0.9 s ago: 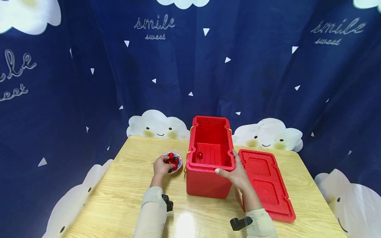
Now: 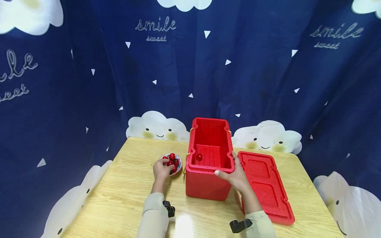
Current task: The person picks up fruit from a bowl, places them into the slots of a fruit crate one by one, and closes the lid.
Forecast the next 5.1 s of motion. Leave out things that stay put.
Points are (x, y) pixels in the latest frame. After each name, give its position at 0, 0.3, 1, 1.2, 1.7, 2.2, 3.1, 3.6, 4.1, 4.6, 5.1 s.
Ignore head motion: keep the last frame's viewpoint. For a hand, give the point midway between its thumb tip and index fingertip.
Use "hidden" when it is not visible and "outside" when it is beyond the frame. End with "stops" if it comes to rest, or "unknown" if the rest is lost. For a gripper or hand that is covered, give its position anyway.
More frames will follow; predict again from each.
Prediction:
deep red cherry: (166, 159) (168, 159) (174, 147) (177, 145) (183, 137) (194, 137) (210, 146) (208, 147) (205, 149) stops
left hand: (173, 163) (173, 159) (177, 147) (180, 144) (186, 137) (197, 138) (212, 146) (211, 142) (197, 144) (186, 146) (178, 151)

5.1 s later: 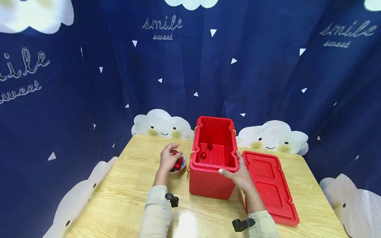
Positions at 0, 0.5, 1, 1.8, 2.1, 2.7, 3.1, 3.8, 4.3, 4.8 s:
bright red cherry: (176, 153) (176, 153) (176, 153) (177, 154) (177, 154) (176, 154) (177, 153) (178, 150) (182, 143) (190, 138)
left hand: (182, 149) (177, 155) (174, 157) (179, 154) (179, 154) (179, 154) (179, 153) (179, 149) (184, 143) (191, 138)

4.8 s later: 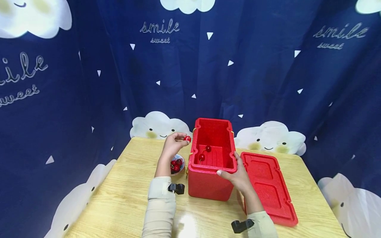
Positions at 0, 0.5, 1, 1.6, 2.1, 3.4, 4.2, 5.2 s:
bright red cherry: (188, 139) (194, 135) (203, 134) (210, 140) (215, 144) hidden hidden hidden
left hand: (189, 139) (196, 135) (205, 133) (211, 139) (216, 143) (199, 148) (184, 158) (180, 163)

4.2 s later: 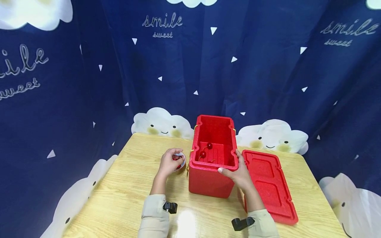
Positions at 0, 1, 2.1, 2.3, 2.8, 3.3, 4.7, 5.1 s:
dark maroon cherry: hidden (180, 159) (180, 158) (179, 157) (179, 155) (179, 151) (191, 128) (196, 123)
left hand: (185, 155) (182, 160) (183, 159) (183, 158) (182, 156) (181, 151) (193, 128) (199, 124)

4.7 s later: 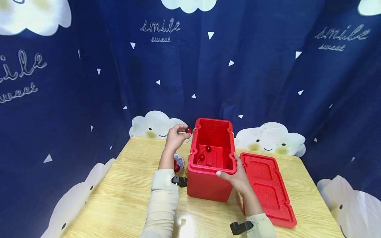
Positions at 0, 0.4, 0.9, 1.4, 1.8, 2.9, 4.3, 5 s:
dark maroon cherry: (189, 131) (194, 126) (206, 128) (211, 141) (214, 148) hidden hidden hidden
left hand: (191, 131) (197, 127) (210, 128) (214, 141) (216, 148) (208, 150) (181, 164) (171, 164)

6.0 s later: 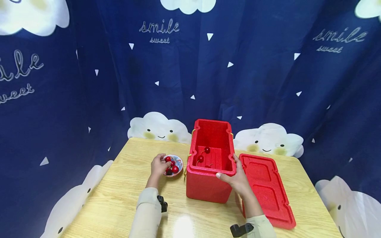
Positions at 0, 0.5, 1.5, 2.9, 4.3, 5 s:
bright red cherry with stem: (168, 159) (168, 159) (171, 159) (171, 152) (184, 140) (195, 140)
left hand: (169, 159) (170, 159) (173, 160) (173, 152) (186, 140) (197, 140)

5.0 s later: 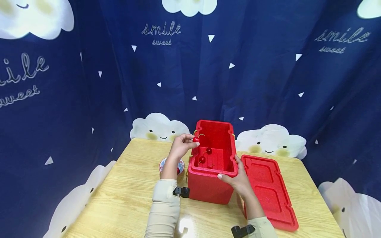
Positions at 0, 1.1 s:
bright red cherry with stem: (196, 140) (205, 145)
left hand: (198, 141) (208, 145)

